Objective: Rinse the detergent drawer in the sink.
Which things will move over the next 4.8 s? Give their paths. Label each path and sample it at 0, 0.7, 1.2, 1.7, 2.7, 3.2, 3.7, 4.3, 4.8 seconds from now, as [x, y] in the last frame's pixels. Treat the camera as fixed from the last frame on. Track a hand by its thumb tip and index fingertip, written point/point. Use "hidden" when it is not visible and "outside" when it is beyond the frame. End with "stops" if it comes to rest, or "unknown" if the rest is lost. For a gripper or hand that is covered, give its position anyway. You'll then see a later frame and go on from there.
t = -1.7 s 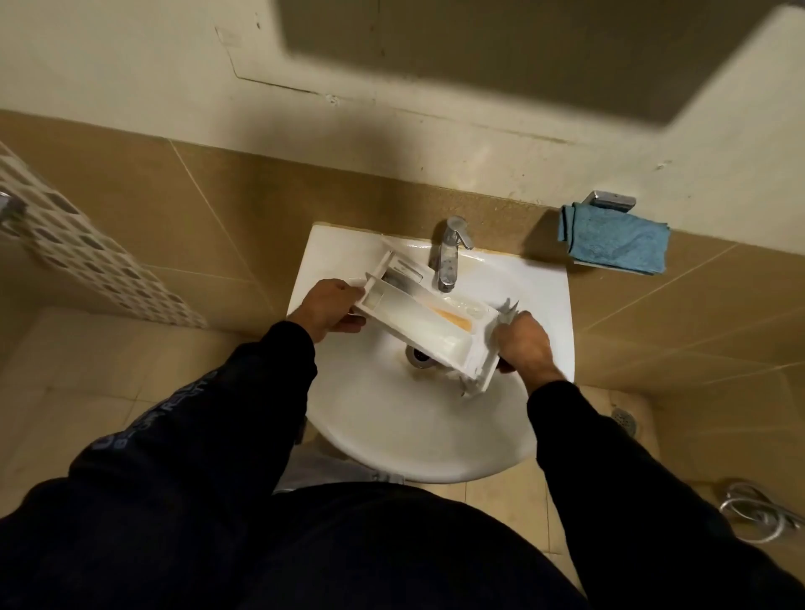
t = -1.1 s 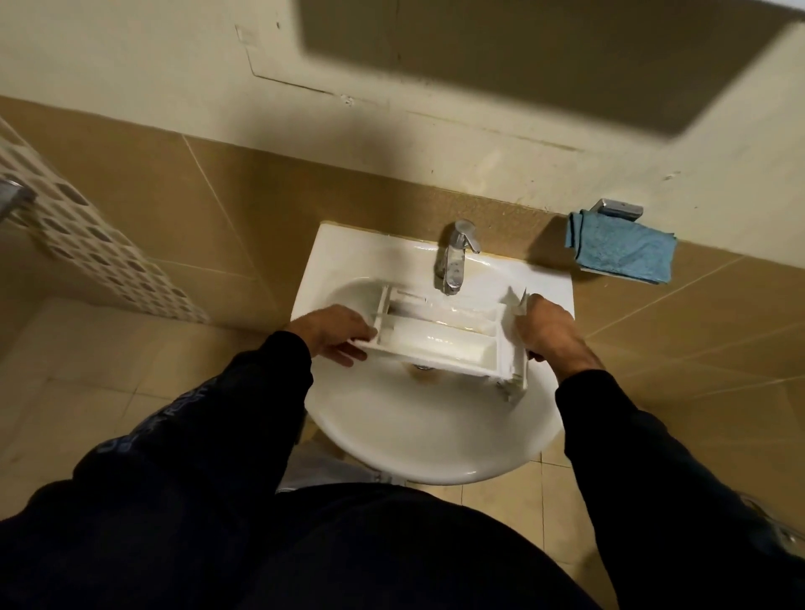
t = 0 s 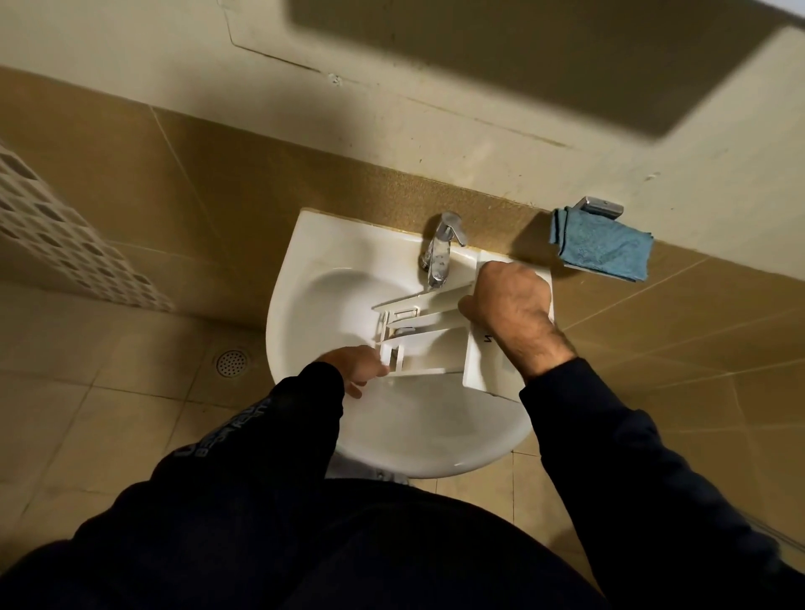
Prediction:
white plastic detergent drawer: [440, 337] [433, 309] [426, 315] [423, 311] [443, 310] [441, 311] [441, 313] [441, 312] [452, 327]
left hand: [387, 369]/[382, 367] [376, 277]/[368, 272] [376, 268]/[376, 269] [368, 254]/[371, 259] [373, 271]/[375, 273] [372, 273]/[370, 277] [371, 275]/[374, 275] [373, 269]/[370, 277] [389, 277]/[388, 286]
right hand: [473, 291]/[490, 281] [494, 332]/[503, 331] [452, 312]/[451, 305] [416, 331]/[410, 299] [429, 321]/[420, 289] [416, 315]/[414, 298] [419, 326]/[424, 302] [407, 318]/[412, 288] [438, 315]/[428, 296]

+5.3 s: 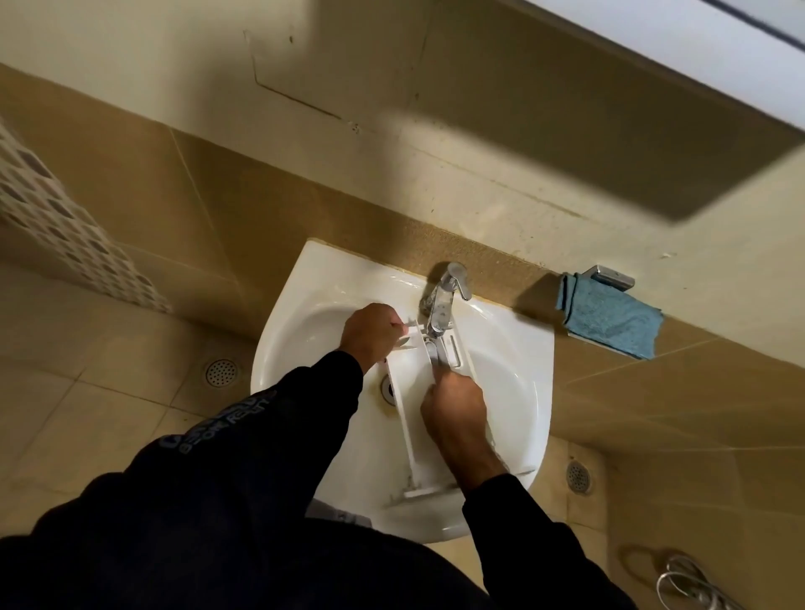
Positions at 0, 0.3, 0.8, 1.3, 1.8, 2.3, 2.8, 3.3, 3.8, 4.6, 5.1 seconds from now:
white plastic detergent drawer: [443, 405] [424, 383] [424, 384] [426, 393] [418, 400] [413, 419] [417, 381] [416, 376] [416, 378] [421, 383] [423, 384]
left hand: [405, 328]/[400, 335] [416, 325]/[415, 302] [410, 328]/[413, 297] [423, 341]/[420, 314] [415, 340]/[413, 312] [415, 354]/[418, 326] [401, 330]/[408, 295] [396, 311]/[386, 281] [397, 313]/[380, 280] [400, 321]/[382, 286] [397, 320]/[383, 289]
right hand: [440, 381]/[438, 354] [430, 369]/[430, 344] [424, 363]/[434, 346] [435, 377]/[435, 360] [427, 376]/[432, 349] [426, 390]/[429, 372] [430, 367]/[430, 347] [401, 389]/[416, 368] [406, 403]/[421, 373] [391, 396]/[421, 363] [408, 398]/[419, 373]

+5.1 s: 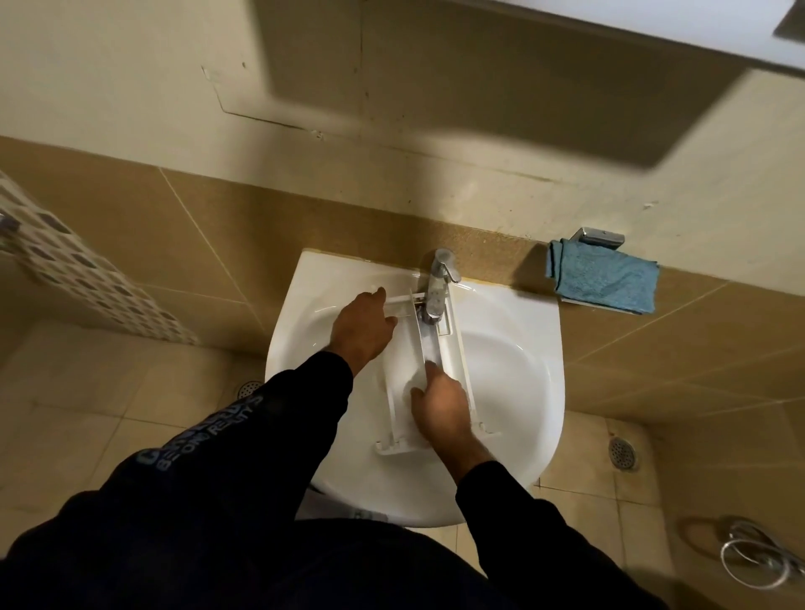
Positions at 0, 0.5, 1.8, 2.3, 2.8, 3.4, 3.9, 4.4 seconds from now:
white plastic detergent drawer: [429, 371] [401, 380] [428, 373] [414, 357] [403, 349] [403, 356] [404, 360] [382, 364]
left hand: [395, 313]/[378, 285] [440, 261]/[425, 273] [393, 369]/[413, 334] [402, 341]/[403, 303] [381, 308]/[396, 285] [376, 318]/[388, 293] [375, 316]/[386, 291] [455, 360]/[449, 328]
right hand: [416, 386]/[425, 361] [417, 388]/[414, 393] [432, 376]/[442, 349] [418, 354]/[419, 332] [419, 362]/[429, 336] [413, 363]/[420, 330] [441, 359]/[473, 346] [454, 343]/[457, 348]

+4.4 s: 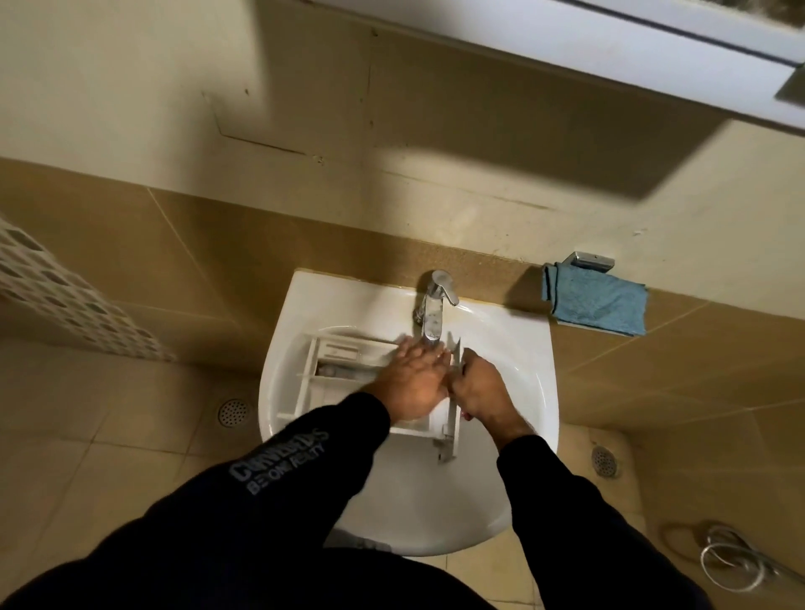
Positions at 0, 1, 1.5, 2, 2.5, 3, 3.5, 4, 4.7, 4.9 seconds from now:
white plastic detergent drawer: [380, 387] [477, 388] [474, 382] [405, 382] [385, 368] [401, 404] [428, 419] [457, 403] [428, 400] [412, 396]
left hand: [454, 382]/[446, 348] [430, 385]/[412, 336] [425, 369]/[411, 337] [359, 323]/[354, 337] [310, 268]/[324, 314] [326, 276]/[322, 305] [412, 373]/[414, 370] [413, 366]/[410, 359] [390, 355]/[391, 351] [377, 354]/[379, 343]
right hand: [452, 365]/[455, 370] [548, 361]/[551, 352] [544, 373]/[554, 367] [480, 385]/[481, 387] [457, 358]/[460, 372] [447, 356]/[448, 354] [438, 343]/[450, 351] [466, 385]/[467, 384] [445, 387]/[458, 355] [416, 378]/[408, 344]

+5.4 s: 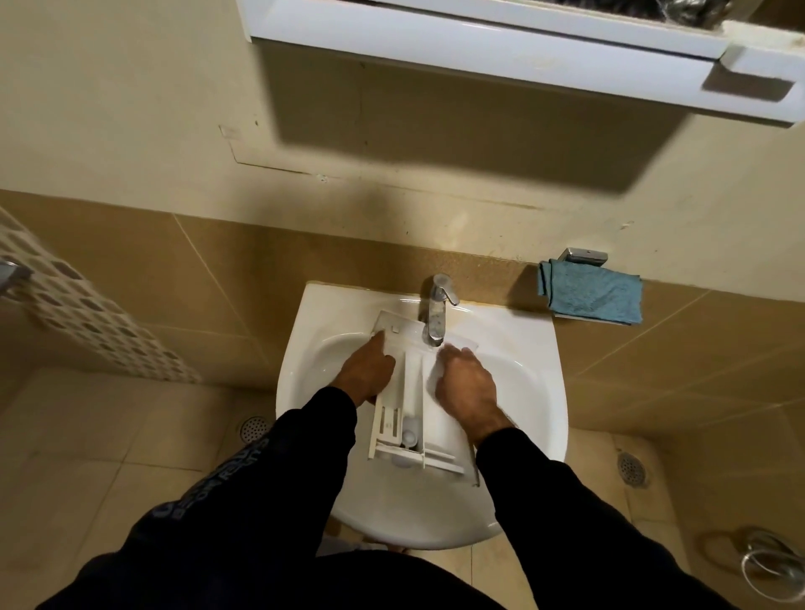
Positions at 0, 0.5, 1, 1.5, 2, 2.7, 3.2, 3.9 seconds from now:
white plastic detergent drawer: [425, 401] [444, 398] [441, 403] [426, 392] [423, 384] [441, 389] [455, 396] [485, 381]
left hand: [387, 355]/[384, 333] [407, 360]/[397, 333] [400, 374]/[403, 371] [390, 354]/[393, 357] [371, 346]/[381, 349] [395, 360]/[397, 357] [420, 353]/[414, 344] [421, 346]/[413, 357]
right hand: [446, 373]/[445, 350] [452, 388]/[449, 351] [433, 354]/[442, 358] [427, 346]/[439, 356] [427, 344]/[438, 358] [461, 336]/[461, 357] [478, 335]/[470, 356] [500, 328]/[492, 355]

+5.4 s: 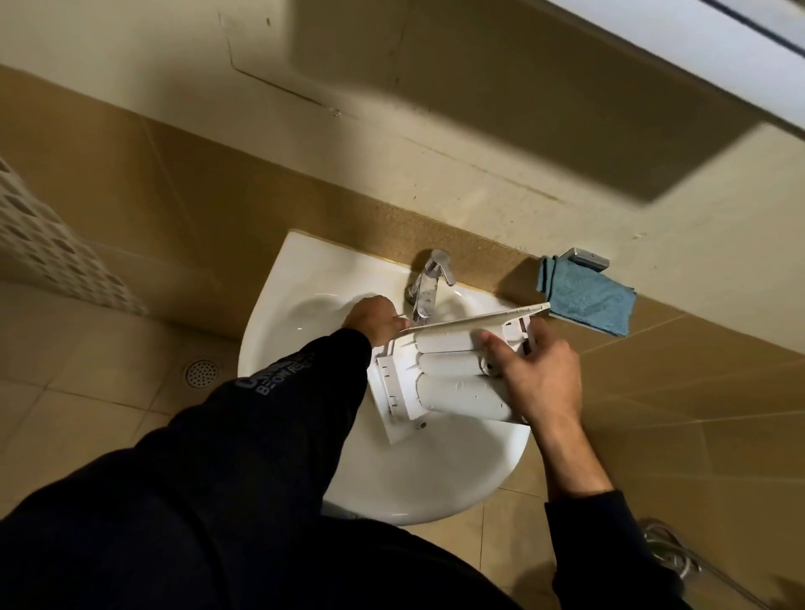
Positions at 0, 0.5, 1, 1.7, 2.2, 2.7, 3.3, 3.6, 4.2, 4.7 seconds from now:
white plastic detergent drawer: [453, 374] [459, 376] [464, 378] [470, 368] [478, 374] [486, 372] [469, 390] [463, 393] [454, 397] [470, 373]
left hand: [409, 319]/[384, 331] [411, 316]/[402, 320] [411, 325]/[390, 335] [403, 315]/[401, 323] [409, 324]/[410, 332] [422, 322]/[424, 326] [415, 319]/[411, 334] [415, 319]/[408, 330] [398, 338]/[386, 350] [397, 336]/[405, 330]
right hand: [481, 328]/[517, 351] [492, 333]/[522, 354] [501, 336]/[531, 364] [504, 330]/[527, 340] [519, 339]/[537, 359] [537, 335]/[547, 354] [499, 351]/[598, 288] [450, 440]/[475, 353] [438, 429]/[462, 382] [451, 392]/[490, 355]

